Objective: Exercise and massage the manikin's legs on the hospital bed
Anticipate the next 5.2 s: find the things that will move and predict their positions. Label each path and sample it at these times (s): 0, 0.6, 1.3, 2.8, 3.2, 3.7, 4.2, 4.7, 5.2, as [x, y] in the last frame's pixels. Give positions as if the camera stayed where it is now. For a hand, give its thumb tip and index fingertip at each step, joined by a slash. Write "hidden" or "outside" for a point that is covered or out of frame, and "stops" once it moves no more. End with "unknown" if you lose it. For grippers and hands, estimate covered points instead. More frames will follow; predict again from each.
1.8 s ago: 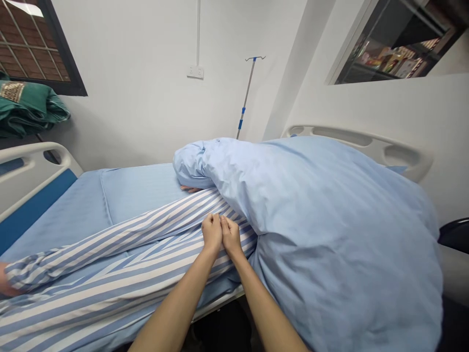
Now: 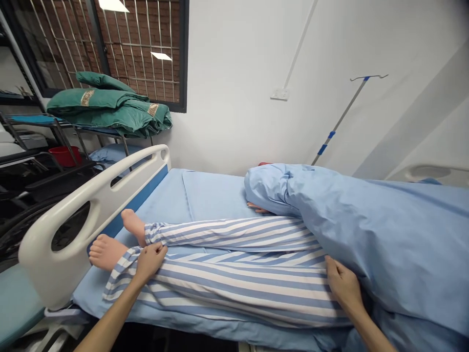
left hand: [165, 247]/[158, 257] [159, 245]/[163, 246] [160, 234]/[156, 247] [176, 239]/[177, 247] [175, 242]/[177, 251] [179, 244]/[178, 255] [189, 235]/[187, 246] [188, 242]/[189, 251] [191, 244]/[190, 255]
right hand: [326, 259]/[325, 269] [161, 243]/[158, 256] [163, 240]/[156, 250] [179, 241]/[171, 250] [179, 240]/[172, 250] [183, 243]/[177, 253] [192, 240]/[182, 249] [191, 240]/[183, 250] [196, 243]/[188, 253]

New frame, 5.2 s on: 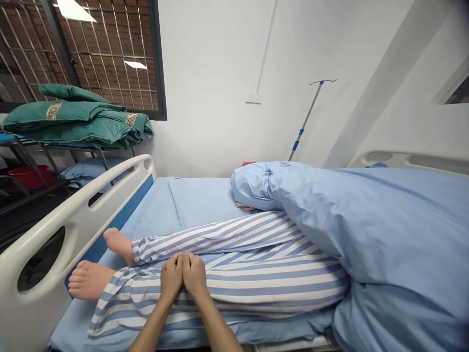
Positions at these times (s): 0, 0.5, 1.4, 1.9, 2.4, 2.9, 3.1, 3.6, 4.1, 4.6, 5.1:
left hand: [182, 256]/[182, 267] [190, 248]/[190, 260] [194, 255]/[195, 266] [206, 247]/[202, 258] [200, 256]/[206, 264] [203, 258]/[208, 266] [210, 254]/[215, 263] [212, 255]/[219, 261] [215, 257]/[220, 266] [235, 251]/[236, 264] [236, 255]/[237, 268]
right hand: [187, 254]/[180, 265] [195, 249]/[186, 258] [198, 254]/[193, 265] [209, 249]/[202, 261] [206, 251]/[205, 264] [215, 255]/[217, 271] [216, 255]/[214, 267] [215, 254]/[213, 263] [232, 255]/[236, 270] [241, 251]/[238, 264] [243, 245]/[243, 260]

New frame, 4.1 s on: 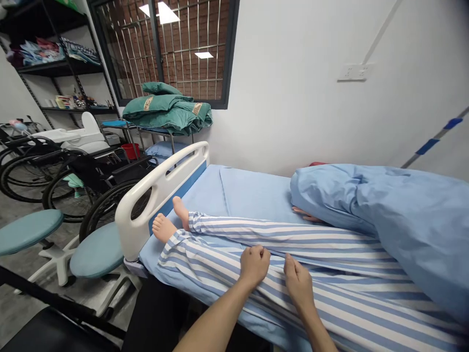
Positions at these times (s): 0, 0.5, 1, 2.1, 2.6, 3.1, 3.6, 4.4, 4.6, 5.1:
left hand: [264, 249]/[267, 259] [290, 251]/[289, 265] [290, 256]/[288, 270] [322, 267]/[325, 280] [327, 271]/[325, 285] [349, 272]/[349, 287] [348, 274]/[350, 290] [375, 271]/[375, 288] [373, 276]/[371, 293] [376, 282]/[377, 298]
right hand: [286, 254]/[287, 270] [299, 254]/[292, 266] [303, 249]/[299, 264] [335, 262]/[329, 276] [348, 271]/[335, 282] [362, 275]/[348, 284] [373, 274]/[365, 291] [395, 281]/[375, 289] [391, 280]/[376, 290] [401, 282]/[393, 299]

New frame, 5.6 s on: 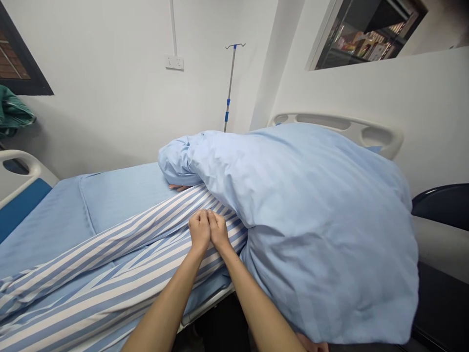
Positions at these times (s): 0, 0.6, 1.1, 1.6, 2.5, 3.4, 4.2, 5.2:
left hand: [203, 211]/[206, 223] [203, 219]/[208, 229] [128, 247]/[124, 263] outside outside/[13, 317] outside/[6, 329] outside/[7, 327] outside
right hand: [209, 211]/[206, 223] [210, 207]/[212, 220] [212, 211]/[215, 222] [211, 213]/[214, 223] outside outside outside outside

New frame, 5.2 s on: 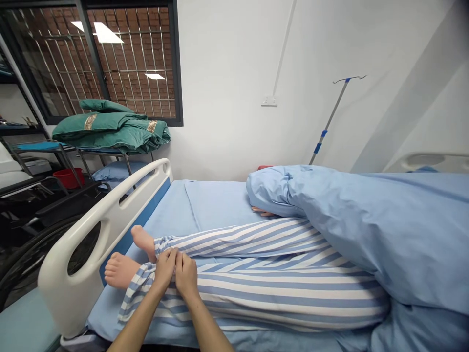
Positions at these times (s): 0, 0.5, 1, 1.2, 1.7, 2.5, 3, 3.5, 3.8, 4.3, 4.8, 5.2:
left hand: [177, 247]/[176, 258] [182, 255]/[184, 262] [187, 255]/[188, 265] [192, 250]/[193, 260] [194, 253]/[197, 261] [208, 252]/[208, 263] [210, 256]/[211, 266] [219, 256]/[216, 269] [229, 251]/[227, 264] [229, 255]/[228, 268] [233, 256]/[230, 269] [241, 255]/[240, 266]
right hand: [181, 252]/[174, 263] [187, 249]/[179, 260] [191, 255]/[186, 265] [196, 251]/[188, 261] [198, 250]/[192, 262] [214, 251]/[208, 263] [215, 251]/[211, 263] [228, 254]/[224, 268] [234, 253]/[228, 264] [234, 253]/[230, 266] [238, 257]/[232, 268] [246, 254]/[239, 264]

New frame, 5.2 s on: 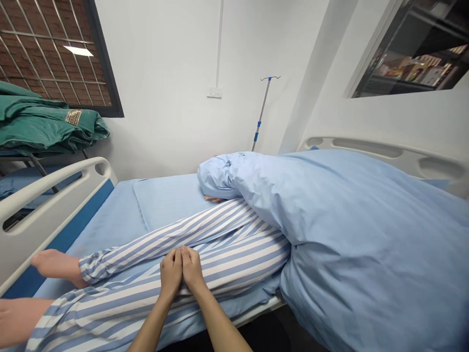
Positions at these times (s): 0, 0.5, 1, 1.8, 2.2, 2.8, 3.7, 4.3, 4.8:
left hand: [180, 248]/[181, 259] [182, 251]/[180, 265] [191, 245]/[189, 258] [200, 248]/[199, 261] [203, 243]/[201, 256] [212, 242]/[214, 253] [221, 235]/[223, 247] [224, 239]/[226, 251] [232, 232]/[234, 244]
right hand: [184, 246]/[178, 259] [186, 246]/[185, 261] [199, 243]/[198, 257] [208, 240]/[208, 253] [213, 241]/[209, 253] [217, 239]/[212, 251] [227, 236]/[222, 248] [229, 234]/[228, 246] [238, 232]/[235, 244]

